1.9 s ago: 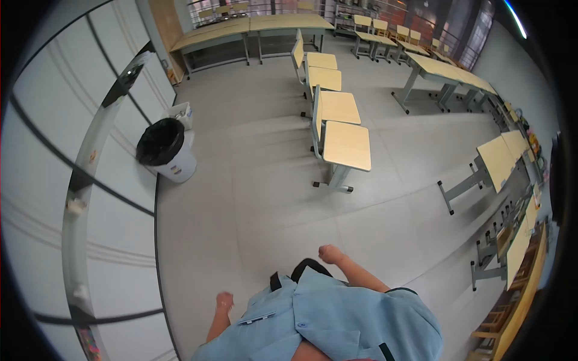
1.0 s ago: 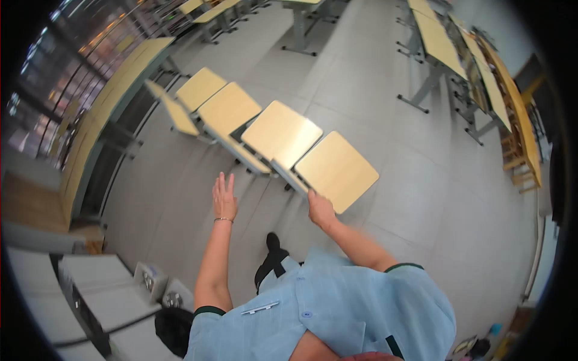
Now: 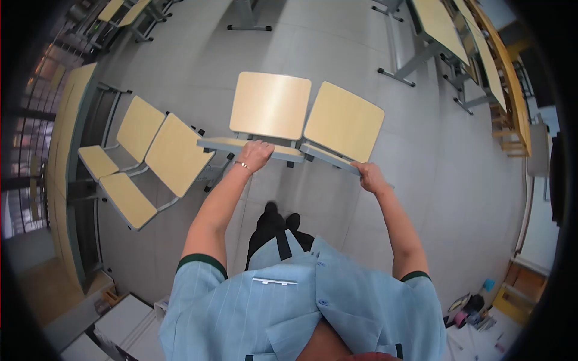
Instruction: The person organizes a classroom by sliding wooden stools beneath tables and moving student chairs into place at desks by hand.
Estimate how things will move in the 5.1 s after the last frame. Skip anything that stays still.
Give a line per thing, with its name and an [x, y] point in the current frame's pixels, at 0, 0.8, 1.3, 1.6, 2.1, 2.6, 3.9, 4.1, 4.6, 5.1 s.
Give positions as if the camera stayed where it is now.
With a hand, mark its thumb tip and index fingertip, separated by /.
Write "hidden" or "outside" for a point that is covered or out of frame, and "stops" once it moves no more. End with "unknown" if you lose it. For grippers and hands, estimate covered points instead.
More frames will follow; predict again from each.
light wood student chair with grey frame: [341, 133] [353, 48] [359, 8] outside outside outside outside outside outside outside
light wood student chair with grey frame: [267, 115] [296, 32] outside outside outside outside outside outside outside hidden
left hand: [266, 152]/[268, 151] [297, 33]/[297, 33] outside outside outside outside outside outside outside outside
right hand: [364, 174]/[353, 165] [376, 61]/[366, 55] [378, 8]/[371, 4] outside outside outside outside outside outside outside

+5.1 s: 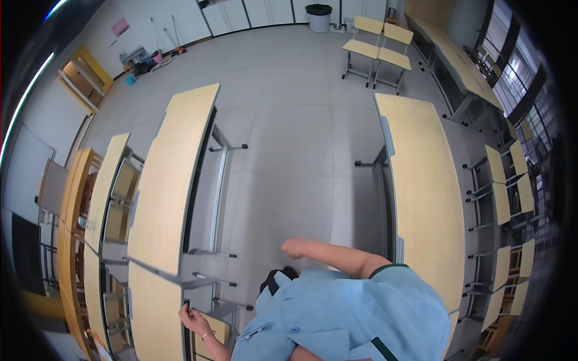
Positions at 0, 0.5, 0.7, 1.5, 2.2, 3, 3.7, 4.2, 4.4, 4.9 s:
light wood student chair with grey frame: [362, 46] [362, 46] [362, 46] [362, 46] [362, 46] [365, 42] [366, 41] [358, 45] [352, 49] [328, 64]
light wood student chair with grey frame: [395, 55] [395, 55] [395, 55] [395, 55] [395, 55] [395, 55] [395, 54] [389, 62] [383, 68] [362, 84]
left hand: [190, 312]/[186, 306] [237, 119]/[238, 116] [297, 81]/[300, 79] [272, 59]/[271, 60] [309, 22]/[309, 23] [381, 17]/[385, 17] [397, 32]/[397, 31] [391, 36]/[390, 36] [386, 40]/[385, 40] [369, 51]/[368, 51]
right hand: [293, 254]/[290, 253] [347, 170]/[348, 171] [347, 150]/[347, 152] [332, 65]/[332, 67] [353, 27]/[358, 29] [366, 22]/[370, 24] [366, 21]/[369, 24] [359, 24]/[361, 27] [351, 26]/[354, 29] [329, 36]/[331, 41]

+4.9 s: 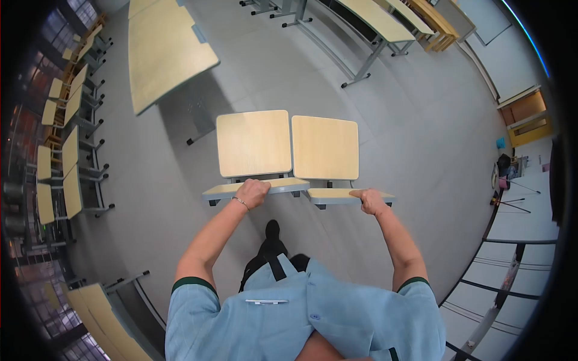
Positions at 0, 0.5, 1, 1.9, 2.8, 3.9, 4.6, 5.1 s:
light wood student chair with grey frame: [327, 156] [327, 85] [311, 45] [300, 16] [312, 16] hidden hidden hidden
light wood student chair with grey frame: [255, 152] [266, 79] [266, 38] [291, 13] [291, 5] hidden hidden hidden
left hand: [262, 191]/[263, 189] [269, 84]/[270, 83] [259, 30]/[261, 29] outside outside [162, 147]/[155, 142] [134, 276]/[134, 277] [76, 287]/[76, 286]
right hand: [364, 203]/[353, 193] [359, 106]/[348, 100] [330, 52]/[321, 48] [294, 9]/[296, 10] [296, 6]/[298, 5] [162, 112]/[149, 115] [99, 229]/[101, 232] [75, 240]/[76, 239]

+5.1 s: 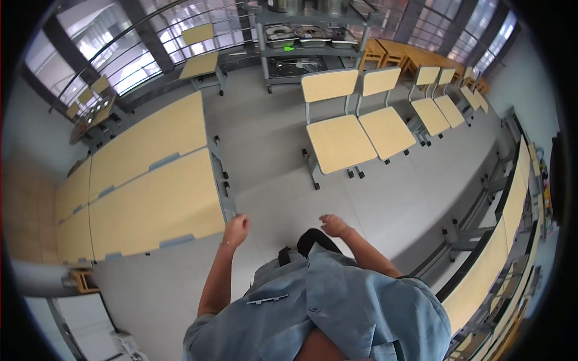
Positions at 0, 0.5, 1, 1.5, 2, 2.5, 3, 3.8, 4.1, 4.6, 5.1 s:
light wood student chair with grey frame: [340, 135] [340, 135] [339, 131] [342, 126] [348, 130] [378, 174] [411, 228] [428, 269] [431, 271] [427, 270] [427, 270]
light wood student chair with grey frame: [386, 125] [386, 125] [386, 125] [386, 125] [386, 127] [412, 160] [437, 205] [450, 244] [456, 242] stops
left hand: [248, 222]/[248, 217] [260, 111]/[263, 108] [287, 43]/[293, 40] [354, 53]/[365, 55] [380, 79]/[379, 78] [413, 116]/[415, 115] [451, 170]/[454, 169] [475, 218]/[475, 219] [474, 193]/[480, 200] [432, 82]/[436, 81] [422, 47]/[426, 47]
right hand: [322, 227]/[321, 220] [314, 117]/[324, 116] [314, 78]/[327, 80] [315, 77]/[330, 79] [322, 78]/[337, 80] [360, 126]/[369, 129] [415, 197]/[419, 198] [445, 251]/[446, 251] [448, 243]/[459, 250] [421, 124]/[426, 126] [418, 63]/[427, 70]

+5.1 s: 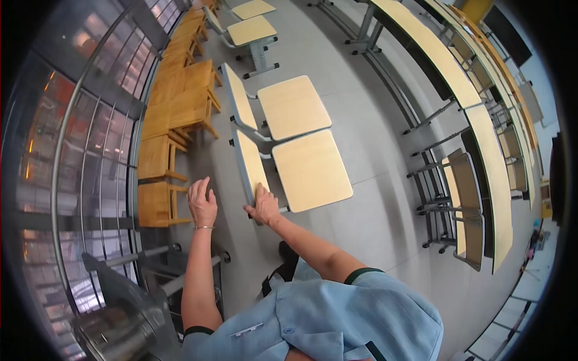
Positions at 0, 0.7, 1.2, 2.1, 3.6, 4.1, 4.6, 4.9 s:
light wood student chair with grey frame: [303, 171] [308, 156] [331, 133] [388, 78] [412, 76] stops
light wood student chair with grey frame: [284, 107] [284, 107] [297, 85] [360, 46] [382, 42] stops
light wood student chair with grey frame: [246, 32] [246, 32] [246, 32] [246, 32] [246, 32] [244, 29] [272, 20] [287, 16]
left hand: [211, 192]/[207, 178] [227, 104]/[240, 87] [262, 78]/[262, 78] [351, 31]/[353, 28] [226, 4]/[219, 4] [210, 14]/[212, 21] [237, 5]/[239, 13] outside
right hand: [248, 208]/[262, 184] [262, 192]/[266, 167] [306, 158]/[308, 140] [397, 72]/[393, 66] [297, 19]/[295, 14] [218, 15]/[221, 12] [250, 8]/[250, 7] [272, 3]/[271, 2]

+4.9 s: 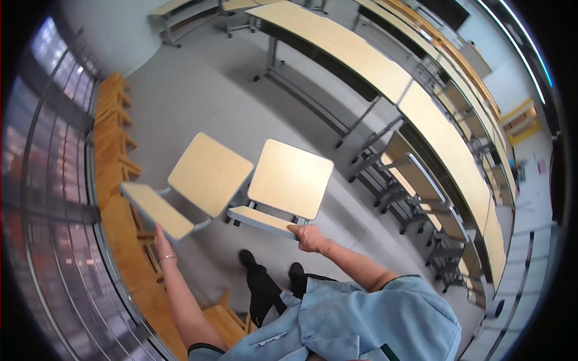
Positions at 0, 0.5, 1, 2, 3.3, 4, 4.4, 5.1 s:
light wood student chair with grey frame: [287, 186] [289, 145] [295, 102] [312, 83] hidden hidden hidden hidden
light wood student chair with grey frame: [201, 181] [208, 156] [237, 90] [273, 58] hidden hidden hidden hidden
left hand: [154, 225]/[162, 224] [181, 190]/[182, 186] [226, 86]/[222, 87] [269, 35]/[267, 42] outside [172, 3]/[172, 3] stops
right hand: [303, 240]/[291, 227] [304, 176]/[292, 166] [307, 110]/[297, 102] [313, 80]/[319, 78] outside outside outside outside

